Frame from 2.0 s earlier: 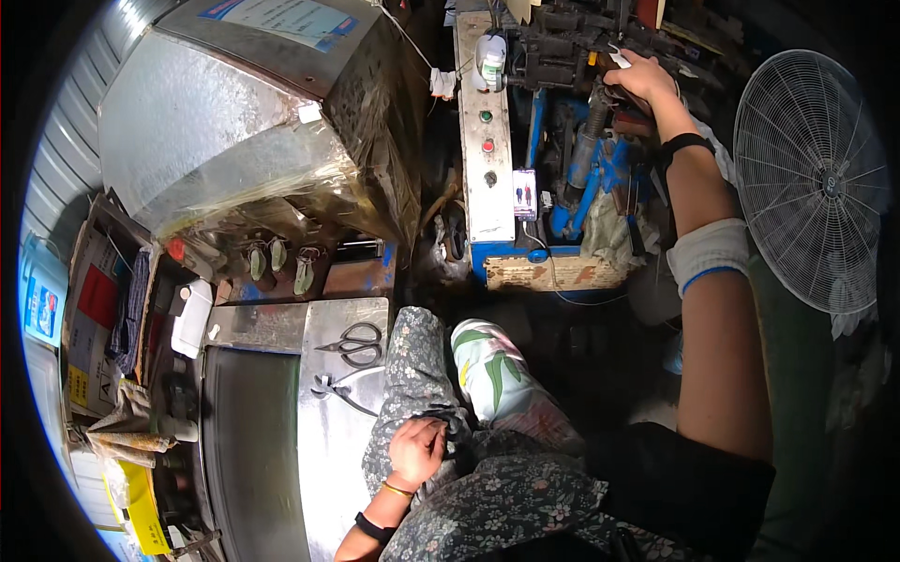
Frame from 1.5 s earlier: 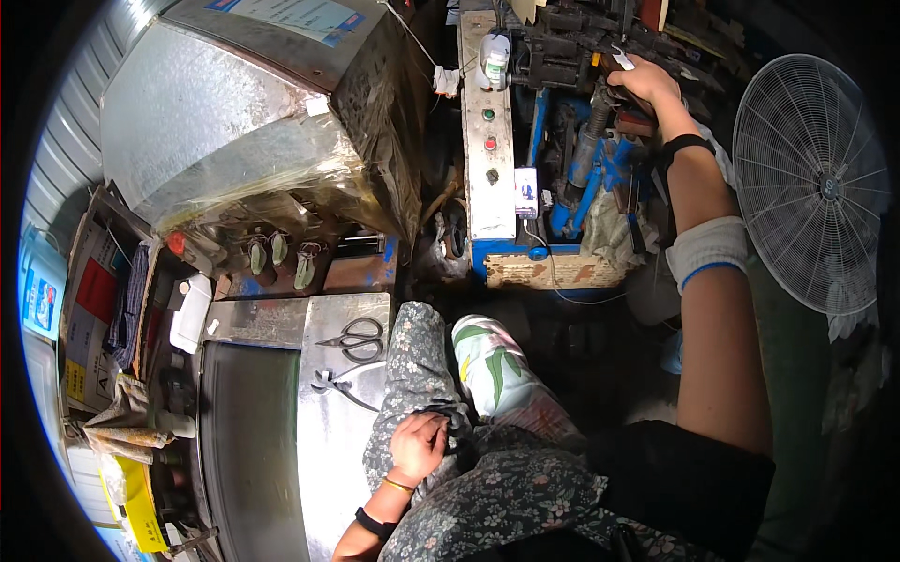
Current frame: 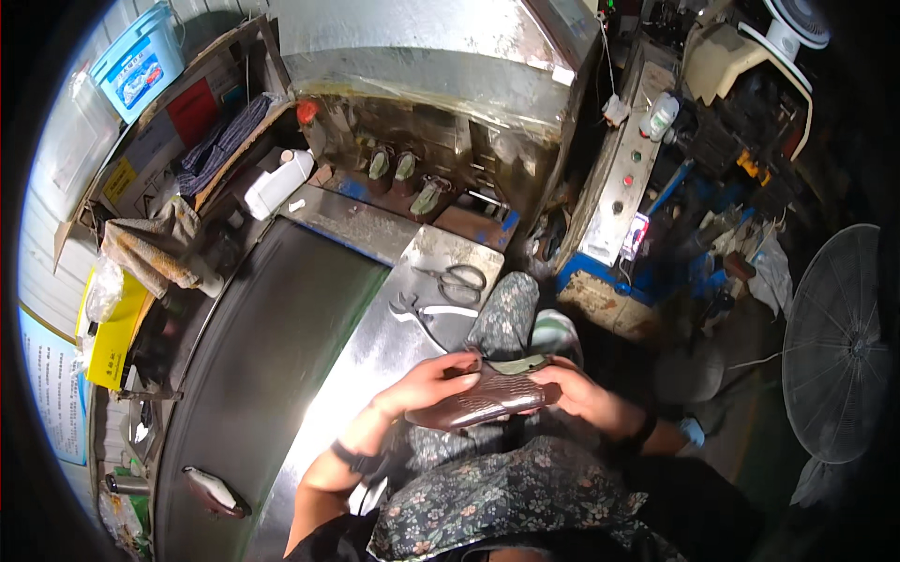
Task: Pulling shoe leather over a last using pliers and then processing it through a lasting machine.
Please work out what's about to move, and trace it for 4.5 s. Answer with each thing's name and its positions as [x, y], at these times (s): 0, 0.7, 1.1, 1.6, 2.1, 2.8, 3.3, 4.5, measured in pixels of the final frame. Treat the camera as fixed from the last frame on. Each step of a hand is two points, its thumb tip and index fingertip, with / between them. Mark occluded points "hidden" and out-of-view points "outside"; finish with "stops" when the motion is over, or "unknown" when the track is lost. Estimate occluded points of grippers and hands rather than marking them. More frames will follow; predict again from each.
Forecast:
brown leather shoe on a green last: [481, 398] [472, 203] stops
left hand: [468, 374]/[470, 356] [423, 397]/[425, 387] [441, 337]/[441, 314] [426, 346]/[418, 321] [429, 349]/[423, 326] [436, 336]/[431, 318] stops
right hand: [535, 370]/[514, 359] [454, 331]/[450, 321] [458, 340]/[457, 335] [446, 310]/[447, 299] [444, 303]/[449, 297] [446, 311]/[450, 306] stops

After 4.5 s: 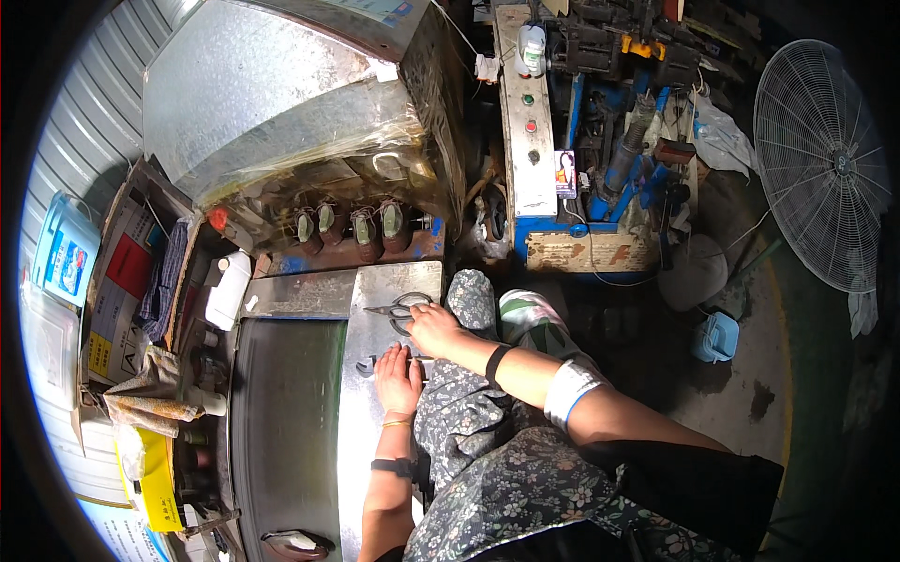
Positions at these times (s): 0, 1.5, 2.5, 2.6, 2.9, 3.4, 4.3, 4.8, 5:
brown leather shoe on a green last: [297, 544] [297, 544] [297, 544] [297, 544] [294, 520] [297, 489] [513, 397] [487, 380] [485, 390]
left hand: [414, 363]/[404, 350] [413, 362]/[404, 349] [320, 532]/[305, 540] [322, 552]/outside [303, 538]/[307, 539] [293, 500]/[300, 491] [480, 323]/[497, 328] [459, 342]/[451, 325] [460, 354]/[451, 337]
right hand: [416, 339]/[418, 330] [415, 338]/[418, 330] [415, 341]/[418, 332] [415, 341]/[418, 332] [414, 343]/[418, 334] [400, 336]/[400, 332] [504, 375]/[492, 347] [509, 334]/[502, 355] [496, 354]/[488, 384]

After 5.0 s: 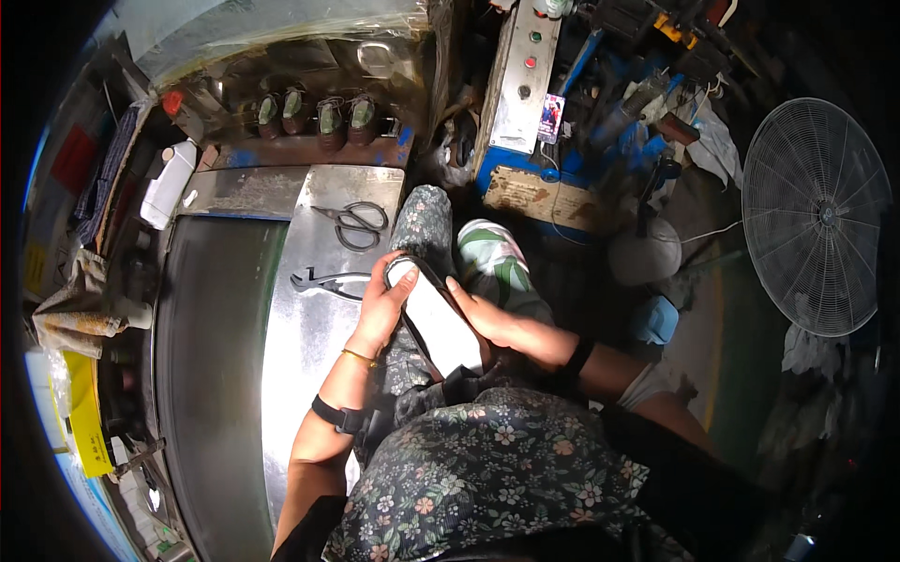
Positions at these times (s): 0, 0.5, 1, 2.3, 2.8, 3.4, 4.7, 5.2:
brown leather shoe on a green last: [437, 319] [430, 309] [442, 297] [483, 251] [699, 84] [681, 67] [676, 69] [672, 48]
left hand: [413, 274]/[405, 254] [415, 273]/[407, 254] [388, 242]/[409, 230] [436, 287]/[425, 253] [437, 337]/[440, 326] [436, 333]/[441, 324] stops
right hand: [450, 281]/[433, 312] [435, 296]/[438, 305] [451, 291]/[450, 264] [504, 285]/[497, 229] [703, 126]/[717, 91] [689, 104]/[690, 67] [666, 95]/[675, 69] [663, 70]/[669, 47]

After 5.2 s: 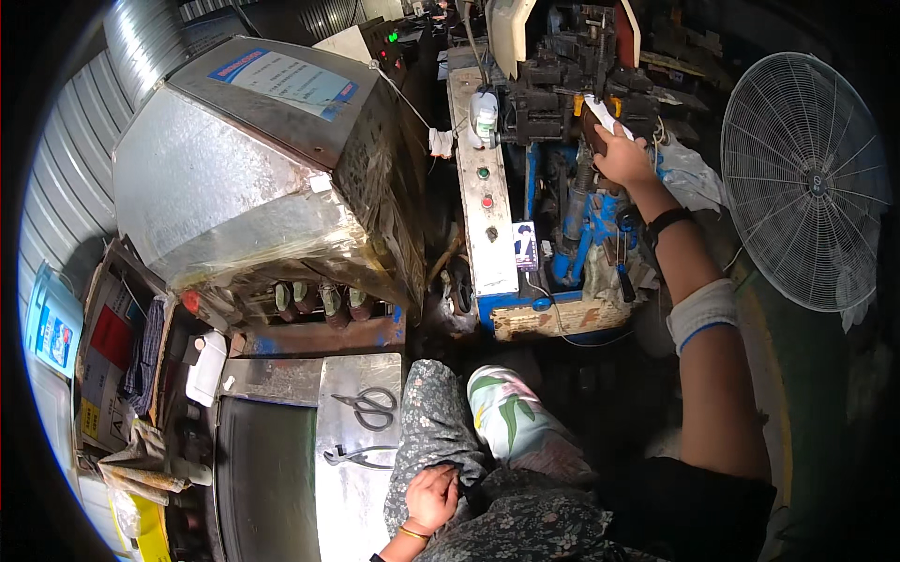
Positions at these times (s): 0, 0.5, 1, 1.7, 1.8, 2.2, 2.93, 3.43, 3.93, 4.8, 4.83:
brown leather shoe on a green last: [600, 126] [601, 119] [601, 124] [600, 119] [600, 119] [600, 117] [620, 151] [426, 404] [300, 382] [303, 335] [303, 335]
left hand: [456, 481]/[456, 474] [456, 481]/[455, 475] [456, 482]/[456, 474] [456, 481]/[456, 473] [456, 481]/[456, 473] [457, 481]/[457, 473] [457, 482]/[458, 474] [340, 428]/[412, 437] [303, 391]/[297, 374] outside outside
right hand: [599, 158]/[597, 127] [602, 146]/[598, 114] [601, 148]/[599, 115] [605, 129]/[602, 99] [605, 129]/[602, 99] [606, 130]/[605, 99] [625, 188]/[636, 144] [488, 420]/[473, 409] [490, 435]/[478, 424] stops

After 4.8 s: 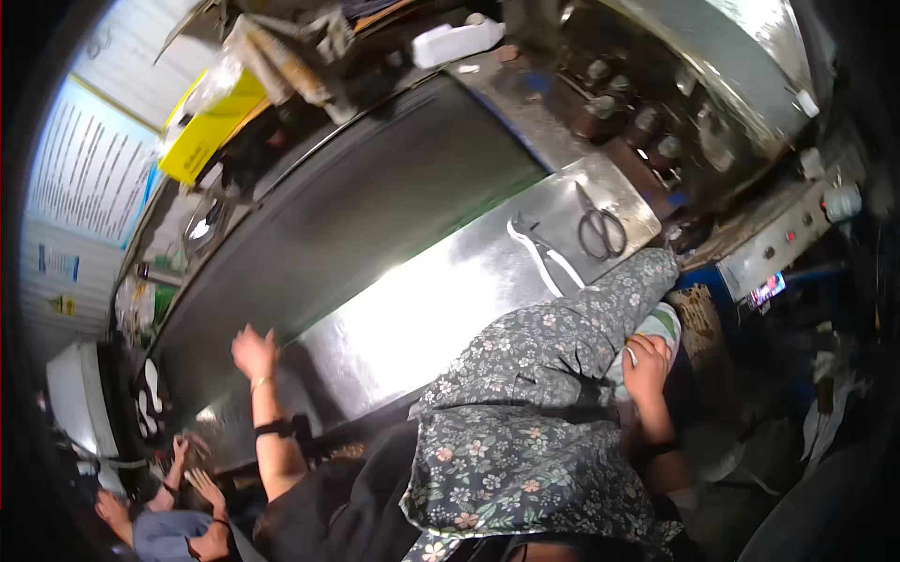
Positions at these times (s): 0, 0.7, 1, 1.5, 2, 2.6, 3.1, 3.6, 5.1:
left hand: [276, 333]/[253, 324] [557, 325]/[567, 302] [626, 379]/[643, 354] [619, 373]/[638, 353] stops
right hand: [629, 356]/[632, 347] [616, 352]/[617, 347] [610, 352]/[618, 346] [606, 358]/[614, 350] stops

